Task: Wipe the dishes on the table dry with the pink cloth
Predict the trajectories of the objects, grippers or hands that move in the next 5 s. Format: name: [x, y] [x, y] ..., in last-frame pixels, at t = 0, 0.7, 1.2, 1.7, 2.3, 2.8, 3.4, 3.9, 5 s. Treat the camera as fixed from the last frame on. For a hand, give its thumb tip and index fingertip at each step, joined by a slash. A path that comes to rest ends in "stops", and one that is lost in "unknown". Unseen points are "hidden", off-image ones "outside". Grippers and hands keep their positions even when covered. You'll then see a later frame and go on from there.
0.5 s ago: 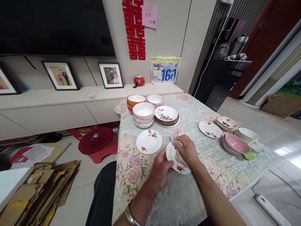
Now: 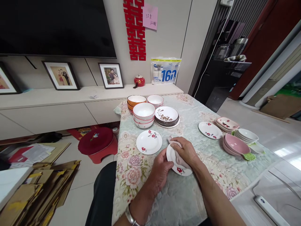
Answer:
pink cloth: [179, 156] [167, 147] [168, 148] [178, 153] [177, 159] [181, 154] [183, 156] [171, 147] [184, 157]
left hand: [175, 166]/[176, 147] [177, 167]/[177, 155] [176, 165]/[177, 154] [177, 161]/[175, 147] [176, 163]/[175, 147] [176, 166]/[176, 146] [174, 163]/[174, 147] [175, 167]/[177, 155] [177, 166]/[178, 150]
right hand: [172, 144]/[170, 141] [169, 147]/[166, 146] [169, 149]/[167, 149] [177, 143]/[177, 143] [172, 149]/[171, 149] [177, 140]/[176, 139] [178, 140]/[175, 137] [170, 146]/[167, 143] [182, 139]/[179, 137]

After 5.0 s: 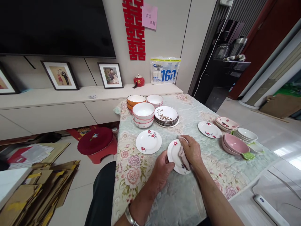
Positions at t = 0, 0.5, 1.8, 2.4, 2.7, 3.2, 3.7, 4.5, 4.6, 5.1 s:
small white plate with red flowers: [180, 157] [181, 160] [178, 156] [177, 156] [177, 155] [173, 152] [172, 149] stops
pink cloth: [183, 156] [165, 145] [177, 157] [177, 160] [181, 159] [182, 162] [181, 167] [179, 164] [181, 160] [183, 155]
left hand: [177, 165]/[178, 150] [176, 166]/[178, 156] [175, 162]/[175, 150] [176, 162]/[175, 147] [176, 161]/[175, 148] [175, 158]/[172, 146] [172, 155]/[170, 143] [171, 157]/[169, 143] [171, 157]/[168, 143] [171, 156]/[166, 142]
right hand: [181, 139]/[179, 137] [167, 148]/[164, 149] [175, 144]/[173, 142] [172, 148]/[171, 149] [175, 147]/[173, 148] [176, 148]/[175, 151] [170, 154]/[168, 156] [171, 148]/[169, 148] [175, 145]/[173, 144] [182, 139]/[180, 135]

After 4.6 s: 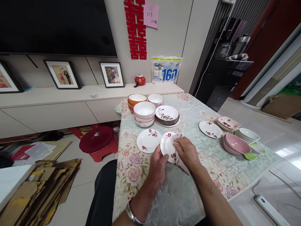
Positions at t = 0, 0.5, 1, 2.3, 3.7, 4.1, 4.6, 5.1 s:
small white plate with red flowers: [172, 148] [173, 146] [173, 147] [178, 151] [175, 157] [173, 153] [176, 159] [176, 160]
pink cloth: [181, 159] [184, 154] [184, 150] [183, 134] [165, 148] [177, 138] [169, 140] [169, 142]
left hand: [171, 155]/[169, 142] [171, 155]/[167, 141] [170, 154]/[170, 142] [173, 154]/[170, 140] [177, 157]/[172, 145] [172, 151]/[169, 144] [177, 161]/[174, 146] [176, 162]/[175, 147]
right hand: [175, 144]/[174, 143] [182, 138]/[181, 134] [186, 136]/[183, 134] [186, 143]/[186, 136] [169, 151]/[164, 152] [180, 142]/[175, 141] [172, 148]/[168, 146] [172, 146]/[168, 146]

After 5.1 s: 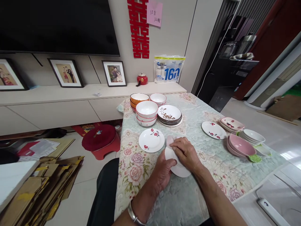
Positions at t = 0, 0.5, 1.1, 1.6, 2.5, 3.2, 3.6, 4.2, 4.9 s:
small white plate with red flowers: [178, 160] [176, 157] [179, 161] [173, 153] [178, 150] [180, 153] [180, 151] [179, 146] [180, 142]
pink cloth: [171, 142] [177, 141] [172, 142] [182, 141] [170, 135] [169, 136] [180, 135] [173, 135] [193, 144]
left hand: [179, 163]/[177, 147] [176, 155]/[172, 146] [179, 161]/[176, 147] [177, 156]/[171, 142] [179, 150]/[178, 139] [180, 152]/[179, 142] [180, 151]/[179, 140] [180, 146]/[176, 134] [179, 143]/[175, 132]
right hand: [174, 146]/[170, 146] [180, 142]/[176, 144] [174, 145]/[171, 146] [183, 139]/[179, 138] [173, 136]/[171, 138] [170, 141]/[168, 144] [177, 135]/[177, 137] [177, 134]/[174, 137] [181, 129]/[183, 133]

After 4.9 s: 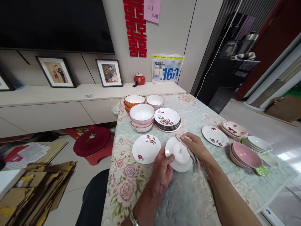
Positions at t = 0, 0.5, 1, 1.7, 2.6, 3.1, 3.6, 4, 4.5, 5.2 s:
small white plate with red flowers: [179, 154] [178, 159] [178, 159] [177, 152] [175, 153] [179, 153] [183, 152] [183, 153] [187, 160] [176, 152]
pink cloth: [193, 154] [171, 143] [172, 143] [190, 155] [179, 144] [191, 155] [198, 162] [200, 167] [205, 172] [197, 169]
left hand: [178, 156]/[173, 141] [181, 158]/[176, 144] [182, 158]/[176, 144] [180, 157]/[174, 142] [178, 161]/[174, 141] [183, 162]/[179, 144] [186, 166]/[193, 152] [185, 165]/[192, 155] [173, 150]/[178, 148] [169, 149]/[165, 142]
right hand: [180, 137]/[182, 140] [171, 146]/[171, 147] [172, 145]/[172, 147] [181, 136]/[182, 138] [177, 147]/[178, 150] [183, 136]/[182, 138] [191, 133]/[187, 139] [184, 140]/[182, 140] [183, 141]/[180, 143] [184, 151]/[176, 140]

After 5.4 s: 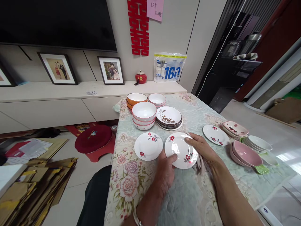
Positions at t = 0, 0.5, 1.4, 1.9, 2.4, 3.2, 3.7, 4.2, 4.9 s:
small white plate with red flowers: [181, 150] [181, 151] [171, 142] [173, 142] [201, 126] [211, 133] [215, 134] [215, 135] [218, 134]
pink cloth: [200, 164] [200, 165] [196, 160] stops
left hand: [179, 153]/[174, 143] [180, 151]/[177, 145] [168, 143]/[160, 136] [171, 144]/[168, 137] [180, 150]/[179, 148] [181, 151]/[179, 148] stops
right hand: [185, 139]/[180, 136] [185, 136]/[181, 139] [182, 154]/[174, 143] [182, 142]/[176, 140] [207, 129]/[208, 131] [207, 136]/[210, 137] [211, 137]/[212, 137] [212, 141]/[212, 140] [212, 142]/[212, 138]

